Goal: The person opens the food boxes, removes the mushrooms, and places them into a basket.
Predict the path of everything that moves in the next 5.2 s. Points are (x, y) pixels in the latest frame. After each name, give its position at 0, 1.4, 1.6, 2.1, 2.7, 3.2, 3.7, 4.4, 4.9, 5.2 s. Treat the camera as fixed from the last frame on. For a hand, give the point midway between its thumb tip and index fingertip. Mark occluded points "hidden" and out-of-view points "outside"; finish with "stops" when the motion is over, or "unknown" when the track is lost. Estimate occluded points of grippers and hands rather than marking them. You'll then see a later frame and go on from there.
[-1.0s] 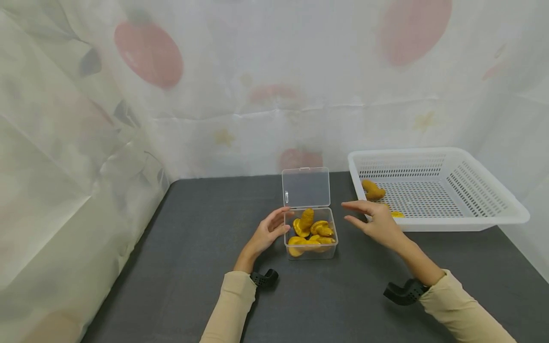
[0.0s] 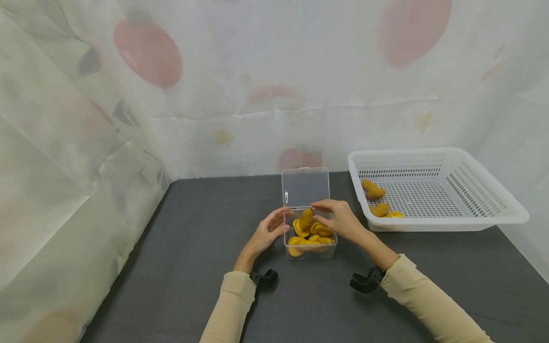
yellow mushroom with brown cap: (305, 222) (304, 227) (304, 224) (306, 217) (317, 208) (332, 200) (362, 191) (398, 184) (423, 210) (423, 210)
right hand: (307, 213) (301, 225) (303, 221) (308, 214) (322, 206) (339, 199) (372, 190) (409, 183) (415, 188) (406, 193)

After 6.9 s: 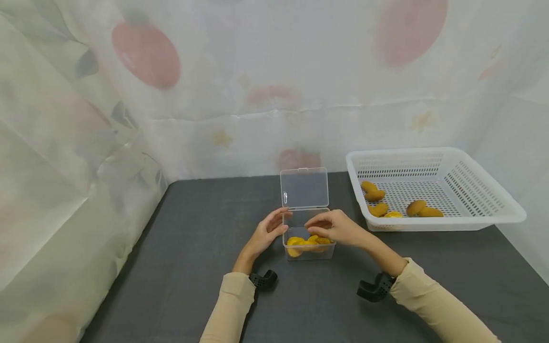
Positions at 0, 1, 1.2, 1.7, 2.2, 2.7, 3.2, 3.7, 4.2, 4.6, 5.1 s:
yellow mushroom with slender stem: (300, 245) (298, 246) (298, 246) (298, 244) (300, 240) (302, 234) (311, 227) (322, 214) (344, 198) (366, 182) (382, 171)
right hand: (302, 231) (294, 242) (296, 244) (294, 241) (295, 236) (300, 234) (310, 228) (324, 215) (347, 198) (368, 184) (383, 171)

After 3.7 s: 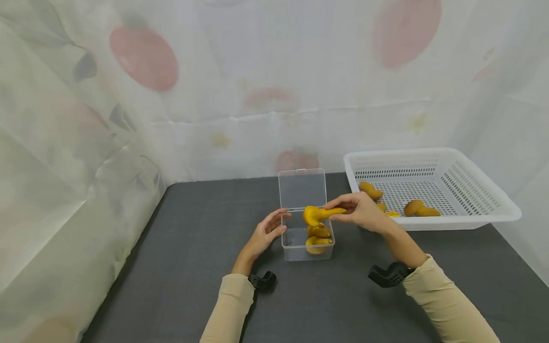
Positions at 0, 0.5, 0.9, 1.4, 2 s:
yellow mushroom with slender stem: (320, 214) (342, 198) (364, 183) (379, 171) (388, 166)
right hand: (322, 215) (345, 199) (366, 184) (380, 171) (387, 164)

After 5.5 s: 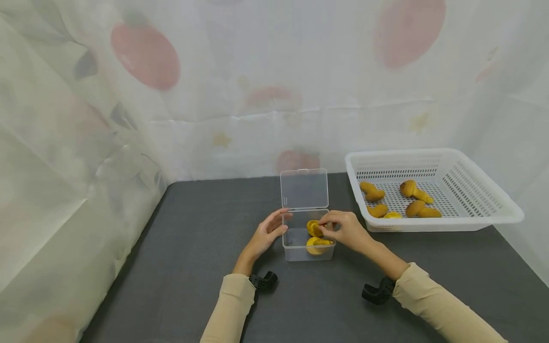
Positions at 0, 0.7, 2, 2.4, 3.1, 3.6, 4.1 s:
yellow mushroom with thick stem: (317, 229) (315, 227) (328, 206) (343, 192) (375, 170) (389, 167) hidden
right hand: (313, 228) (314, 225) (339, 202) (356, 189) (389, 170) (399, 168) unknown

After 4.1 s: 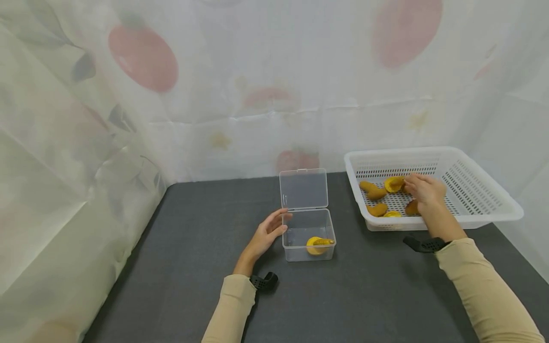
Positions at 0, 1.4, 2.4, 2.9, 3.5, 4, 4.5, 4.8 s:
yellow mushroom with wide cap: (319, 244) (319, 244) (319, 244) (319, 244) (314, 239) (313, 237) (311, 236) (310, 233)

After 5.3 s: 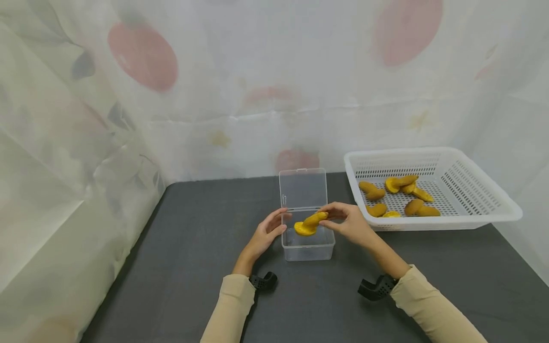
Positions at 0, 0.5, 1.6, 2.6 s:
yellow mushroom with wide cap: (311, 223) (322, 213) (368, 181) (408, 206)
right hand: (313, 219) (330, 209) (380, 178) unknown

